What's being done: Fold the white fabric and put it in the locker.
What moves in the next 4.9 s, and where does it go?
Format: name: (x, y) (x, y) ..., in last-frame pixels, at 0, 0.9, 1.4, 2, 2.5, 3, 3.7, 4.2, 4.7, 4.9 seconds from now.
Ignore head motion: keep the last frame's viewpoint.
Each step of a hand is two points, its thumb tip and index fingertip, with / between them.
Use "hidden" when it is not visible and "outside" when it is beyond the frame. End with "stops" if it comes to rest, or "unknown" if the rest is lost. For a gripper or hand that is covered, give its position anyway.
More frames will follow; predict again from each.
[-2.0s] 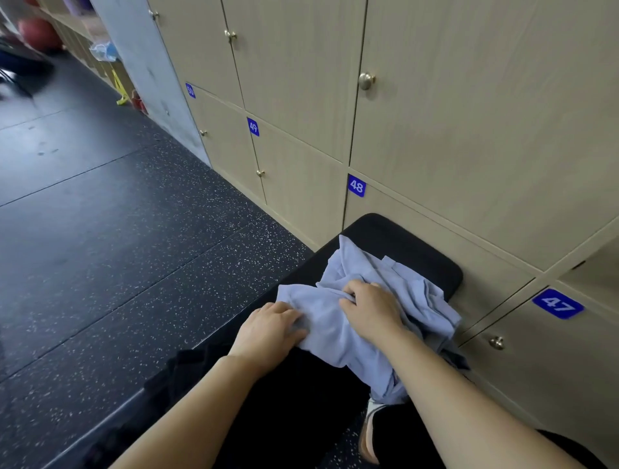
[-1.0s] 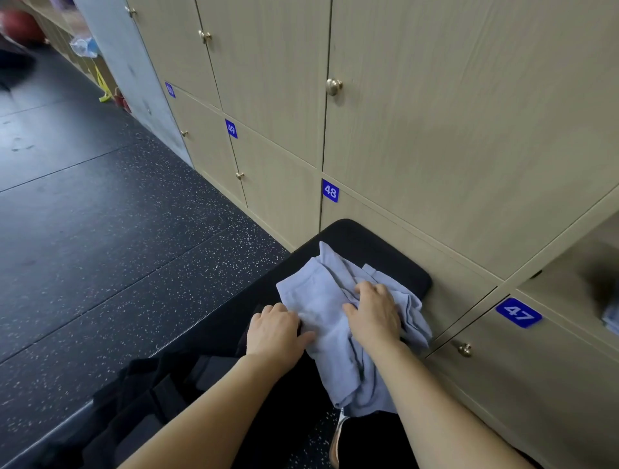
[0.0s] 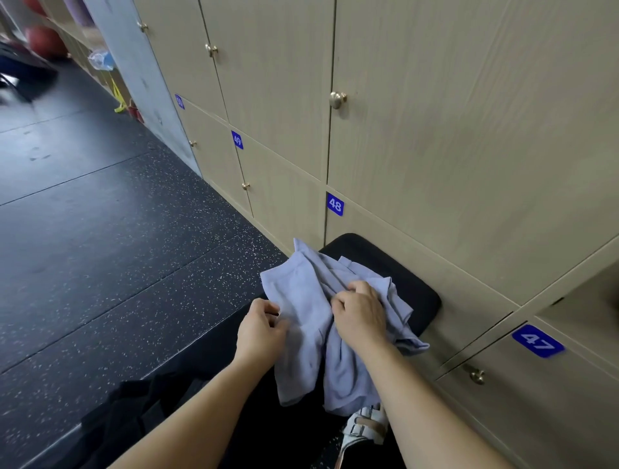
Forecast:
white fabric piece: (302, 319) (335, 272) (373, 268) (378, 276) (414, 303) (458, 279) outside outside outside outside
left hand: (285, 320)/(278, 313) (290, 248)/(288, 254) (306, 185)/(307, 216) (327, 193)/(319, 181) (420, 194)/(357, 253) (437, 161)/(387, 264) outside outside outside outside
right hand: (339, 295)/(335, 304) (397, 216)/(409, 243) (470, 205)/(490, 224) (473, 322)/(550, 328) (491, 321)/(575, 343) (536, 308)/(484, 317) outside outside outside outside

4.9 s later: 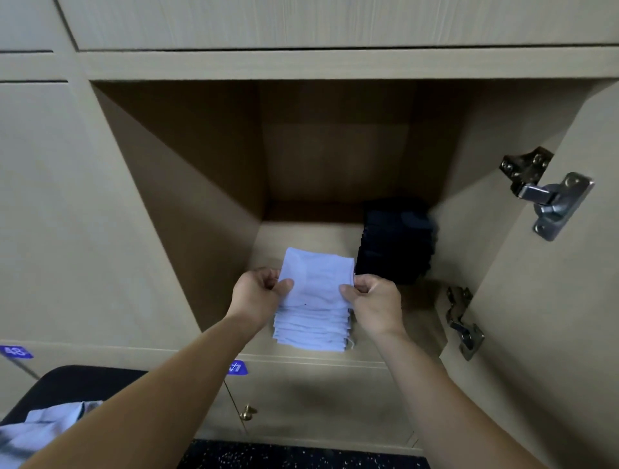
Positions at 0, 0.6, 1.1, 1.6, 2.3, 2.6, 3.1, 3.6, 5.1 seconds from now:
left hand: (289, 280)/(290, 285) (316, 287)/(309, 260) (309, 302)/(299, 269) (271, 310)/(257, 272) outside outside outside outside outside
right hand: (343, 288)/(342, 291) (320, 286)/(329, 260) (323, 298)/(333, 270) (324, 290)/(331, 262) outside/(63, 441) outside outside outside outside

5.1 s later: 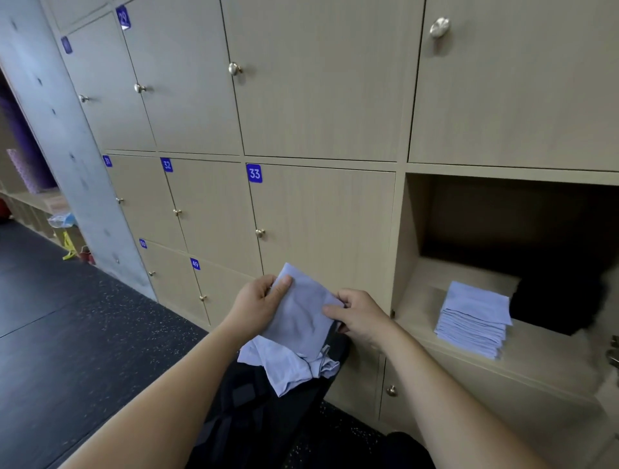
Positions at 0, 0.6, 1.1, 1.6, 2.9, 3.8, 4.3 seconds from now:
white fabric piece: (302, 312) (331, 300) (395, 311) (478, 313) (476, 300) stops
left hand: (288, 275)/(274, 301) (316, 277)/(305, 296) (372, 300)/(371, 310) (457, 316)/(462, 313) (474, 303)/(467, 284) (462, 302)/(447, 285) (351, 329)/(343, 303)
right hand: (318, 311)/(323, 311) (343, 305)/(346, 305) (426, 319)/(445, 328) (510, 325)/(521, 338) (488, 305)/(497, 291) (496, 304)/(501, 287) (404, 327)/(410, 309)

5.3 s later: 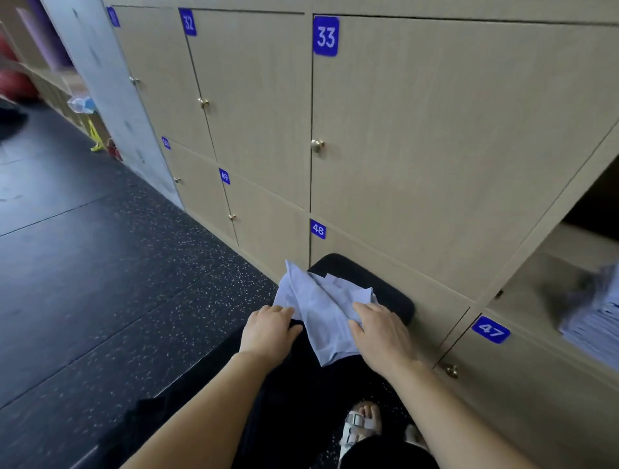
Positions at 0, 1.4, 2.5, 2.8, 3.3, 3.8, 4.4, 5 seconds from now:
white fabric piece: (321, 314) (337, 296) (392, 266) (404, 284) (472, 295) (599, 316) outside outside
left hand: (300, 320)/(292, 315) (318, 278)/(304, 263) (412, 244)/(396, 263) (427, 236)/(387, 279) (486, 269)/(458, 297) outside/(617, 301) outside outside
right hand: (356, 311)/(365, 325) (378, 259)/(386, 283) (439, 301)/(436, 288) (463, 299)/(475, 296) (548, 308)/(551, 292) outside outside outside

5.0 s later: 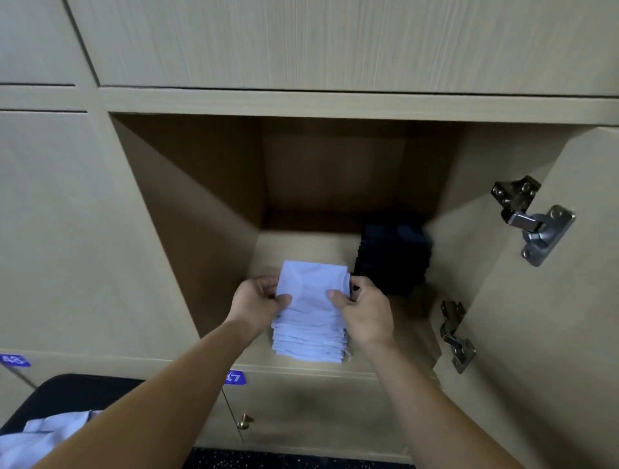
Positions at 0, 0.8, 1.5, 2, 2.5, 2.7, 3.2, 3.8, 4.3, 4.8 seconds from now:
white fabric piece: (34, 445) (34, 445) (34, 445) (34, 445) (34, 445) (34, 445) (34, 445) outside outside outside
left hand: (289, 298)/(293, 290) (307, 307)/(299, 275) (290, 316)/(282, 270) (134, 438)/(135, 376) outside outside outside outside outside outside
right hand: (329, 289)/(341, 282) (318, 304)/(327, 275) (325, 292)/(337, 263) (211, 406)/(233, 339) outside outside outside (18, 451)/(29, 431) outside outside

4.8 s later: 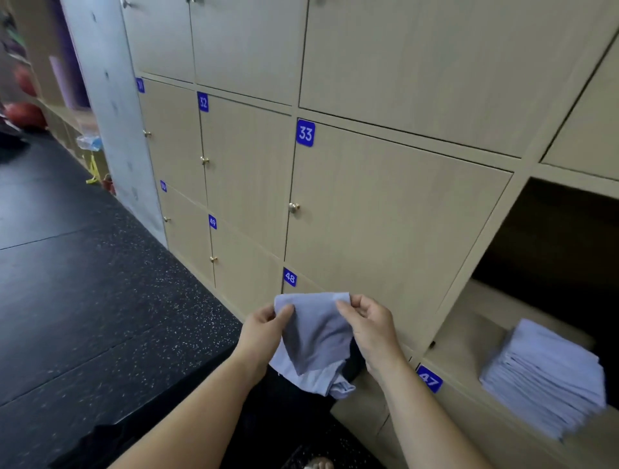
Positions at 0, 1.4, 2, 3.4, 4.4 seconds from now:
white fabric piece: (313, 329) (391, 382) (423, 358) (586, 348) (584, 350)
left hand: (291, 307)/(297, 316) (401, 317)/(377, 318) (380, 325)/(391, 339) (552, 331)/(565, 332) (583, 351)/(560, 326)
right hand: (335, 302)/(336, 310) (389, 323)/(423, 353) (461, 328)/(448, 356) (604, 360)/(613, 375) (577, 355)/(592, 338)

